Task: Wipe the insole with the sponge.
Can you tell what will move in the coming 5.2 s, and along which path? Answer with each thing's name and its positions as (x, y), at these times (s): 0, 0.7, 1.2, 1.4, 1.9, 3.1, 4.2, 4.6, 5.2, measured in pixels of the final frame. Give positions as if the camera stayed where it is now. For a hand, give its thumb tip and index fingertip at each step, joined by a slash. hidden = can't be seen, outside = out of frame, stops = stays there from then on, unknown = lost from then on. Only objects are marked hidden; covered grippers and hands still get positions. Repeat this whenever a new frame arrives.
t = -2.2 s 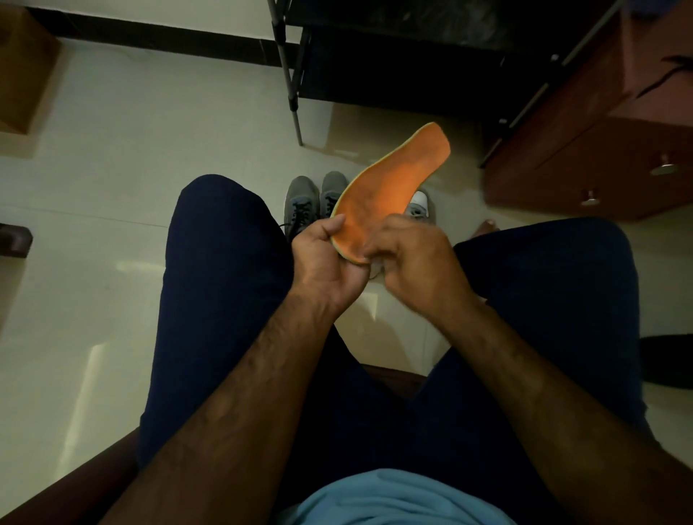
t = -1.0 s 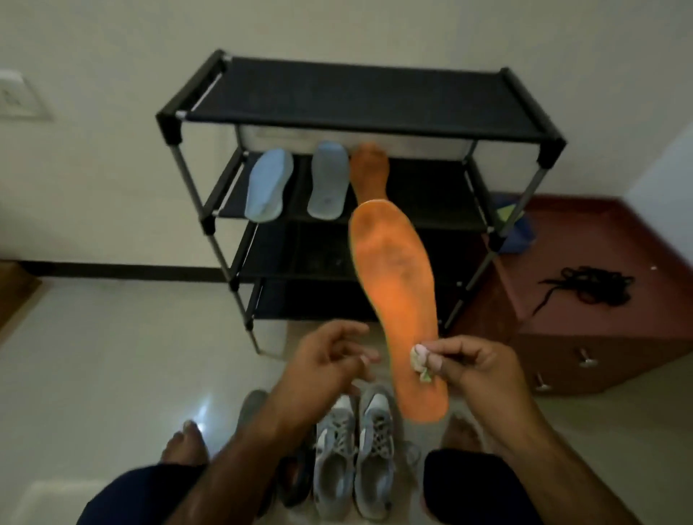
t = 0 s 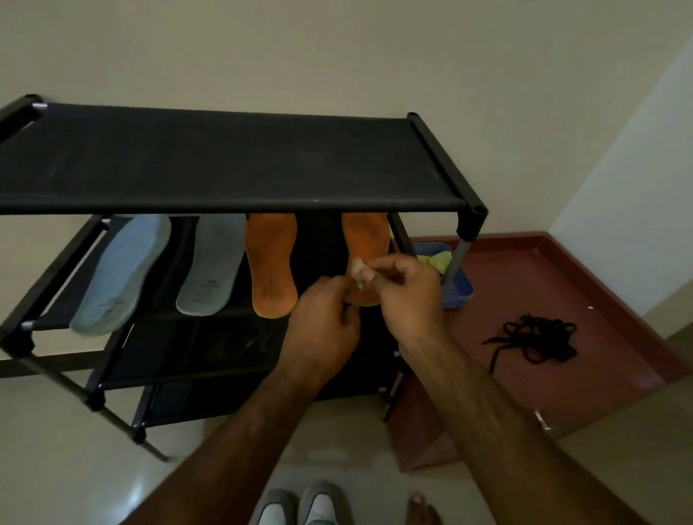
small yellow-green sponge: (361, 273) outside outside outside outside outside (437, 432) (463, 288) (435, 283)
left hand: (350, 305)/(362, 295) outside outside outside outside outside (414, 435)/(411, 425) (486, 331)/(482, 301) (464, 427)/(461, 404)
right hand: (360, 269)/(362, 267) outside outside outside outside outside (447, 436)/(448, 419) (470, 296)/(469, 287) (439, 272)/(436, 264)

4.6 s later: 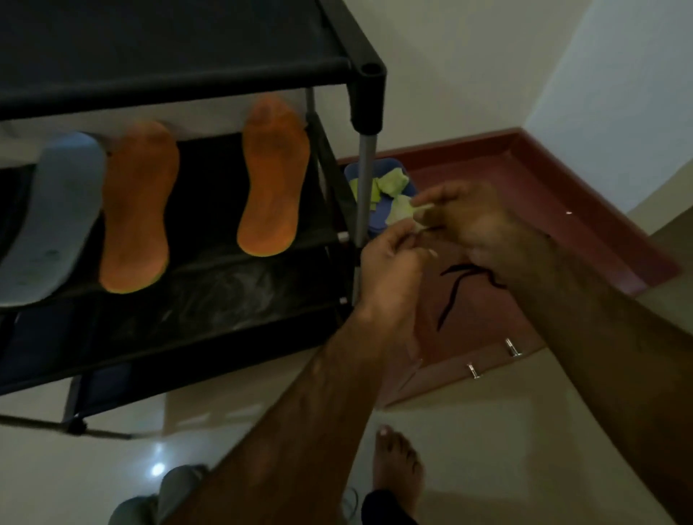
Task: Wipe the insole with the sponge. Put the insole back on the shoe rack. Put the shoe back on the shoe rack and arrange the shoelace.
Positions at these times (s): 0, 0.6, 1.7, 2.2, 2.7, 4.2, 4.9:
small yellow-green sponge: (404, 211) (382, 209) hidden hidden hidden hidden hidden
grey sneaker with black laces: (134, 512) (134, 512) (134, 512) outside outside outside outside
left hand: (431, 262)/(427, 224) (428, 364)/(426, 339) outside unknown
right hand: (416, 219)/(414, 209) (384, 196)/(381, 185) outside outside outside outside outside

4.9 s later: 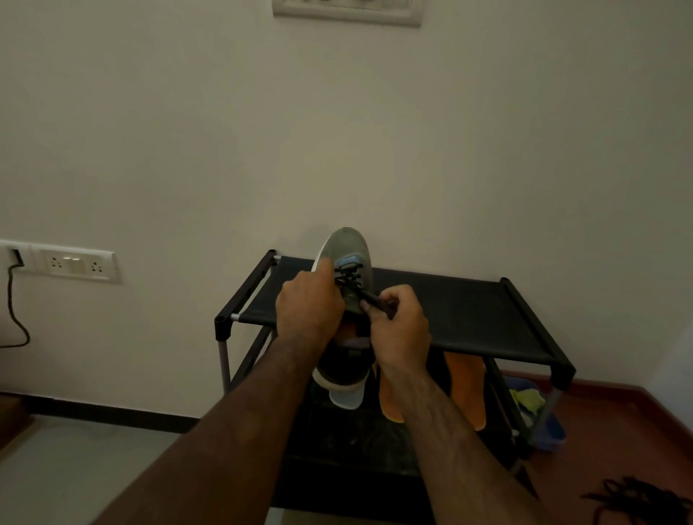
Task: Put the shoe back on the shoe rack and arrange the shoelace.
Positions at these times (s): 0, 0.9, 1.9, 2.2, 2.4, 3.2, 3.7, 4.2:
grey sneaker with black laces: (349, 301) (347, 315) (349, 309) (350, 314) (348, 316) (344, 323) (349, 318) (354, 313)
left hand: (333, 276)/(327, 277) (337, 274)/(329, 277) (348, 287)/(333, 281) (344, 299)/(330, 291) (343, 310)/(328, 293) (330, 295)/(322, 291) (334, 279)/(327, 292) (310, 271)/(319, 274)
right hand: (368, 300)/(381, 296) (358, 281)/(352, 271) (367, 281)/(362, 275) (353, 283)/(350, 277) (346, 294)/(348, 285) (339, 282)/(346, 277) (362, 275)/(361, 290) (382, 274)/(375, 279)

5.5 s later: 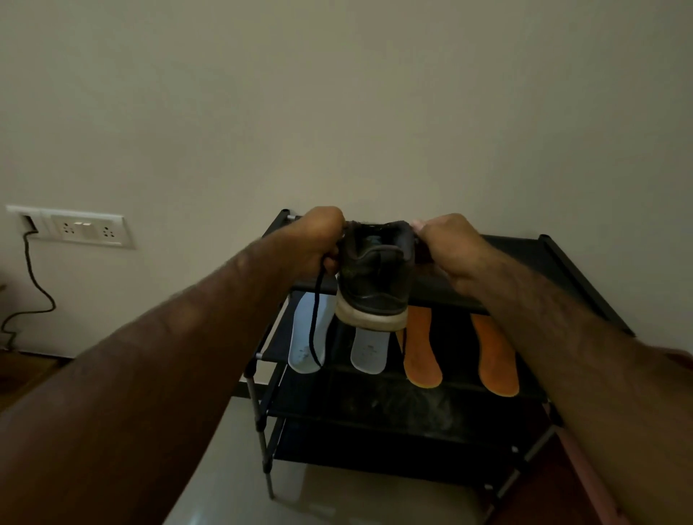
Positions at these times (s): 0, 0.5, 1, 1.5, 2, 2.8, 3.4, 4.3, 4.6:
grey sneaker with black laces: (375, 273) (374, 272) (373, 276) (376, 278) (378, 269) (372, 272) (374, 276) (376, 271) (356, 255)
left hand: (338, 233)/(347, 235) (344, 231)/(350, 242) (375, 210)/(374, 214) (372, 233)/(376, 224) (377, 210)/(371, 221) (362, 203)/(375, 206) (363, 235)/(381, 239) (376, 275)/(354, 266) (361, 290)/(357, 278)
right hand: (411, 223)/(402, 239) (404, 225)/(401, 239) (381, 187)/(379, 222) (380, 194)/(373, 205) (420, 93)/(397, 120) (379, 245)/(388, 244) (392, 245)/(394, 247) (412, 267)/(405, 253) (355, 313)/(361, 275)

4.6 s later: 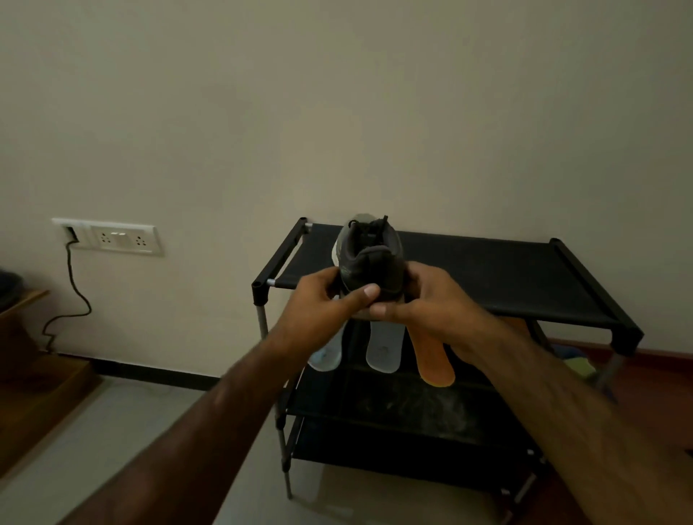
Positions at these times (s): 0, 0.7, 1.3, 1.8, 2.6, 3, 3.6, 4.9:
grey sneaker with black laces: (369, 258) (313, 238) hidden hidden hidden hidden (322, 237) (322, 237)
grey sneaker with black laces: hidden hidden outside outside outside outside (413, 286) (400, 283)
left hand: (374, 289)/(370, 279) (299, 260)/(307, 253) (321, 483)/(321, 461) outside outside outside (402, 267)/(390, 244) (392, 240)/(385, 241)
right hand: (369, 310)/(373, 276) (292, 272)/(313, 257) (349, 468)/(342, 443) outside outside outside (425, 288)/(435, 283) (412, 234)/(416, 227)

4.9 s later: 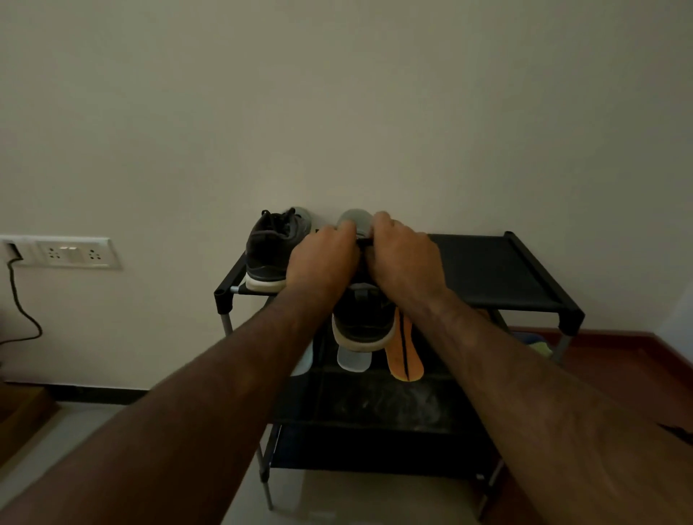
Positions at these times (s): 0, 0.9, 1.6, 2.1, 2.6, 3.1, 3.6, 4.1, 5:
left hand: (352, 241)/(346, 242) (365, 246)/(356, 240) (349, 242)/(341, 254) (343, 224)/(340, 256) (331, 237)/(340, 247) (328, 240)/(342, 241) (361, 228)/(360, 238) (349, 223)/(358, 217) (366, 217)/(363, 219)
right hand: (370, 234)/(375, 228) (381, 238)/(383, 240) (377, 242)/(376, 239) (377, 226)/(382, 249) (405, 238)/(395, 245) (402, 230)/(396, 238) (368, 201)/(373, 241) (368, 208)/(369, 220) (388, 150)/(372, 162)

